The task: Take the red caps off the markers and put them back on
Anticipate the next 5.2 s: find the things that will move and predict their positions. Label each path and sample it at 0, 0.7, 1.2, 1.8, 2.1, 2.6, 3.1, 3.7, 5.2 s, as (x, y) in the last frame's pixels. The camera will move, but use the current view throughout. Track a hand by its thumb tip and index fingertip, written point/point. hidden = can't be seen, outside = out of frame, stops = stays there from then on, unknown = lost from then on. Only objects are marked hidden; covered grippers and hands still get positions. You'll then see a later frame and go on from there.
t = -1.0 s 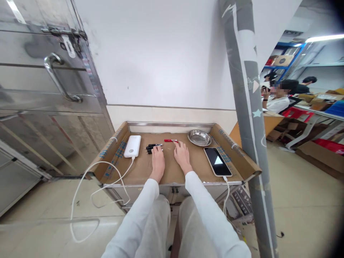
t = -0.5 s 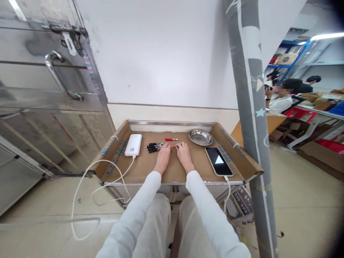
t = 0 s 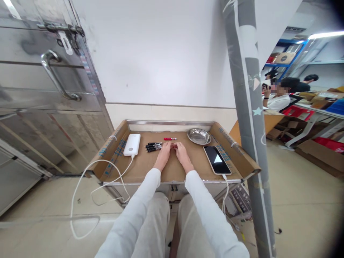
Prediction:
red marker: (170, 139) (170, 139) (171, 139) (170, 149) (160, 148) (154, 151) (158, 154) (172, 146) (171, 145)
red marker cap: (174, 146) (174, 146) (180, 147) (176, 148) (165, 147) (164, 149) (163, 152) (176, 148) (177, 146)
left hand: (169, 148)/(173, 146) (169, 148)/(174, 147) (174, 144)/(175, 139) (171, 150)/(171, 149) (164, 149)/(164, 149) (161, 153)/(162, 149) (156, 157)/(157, 156) (174, 145)/(175, 141) (167, 148)/(167, 147)
right hand: (177, 147)/(172, 147) (177, 148)/(174, 148) (181, 148)/(179, 148) (178, 150)/(176, 148) (180, 155)/(180, 142) (209, 158)/(224, 157) (210, 159)/(223, 157) (178, 147)/(177, 146) (179, 148)/(176, 147)

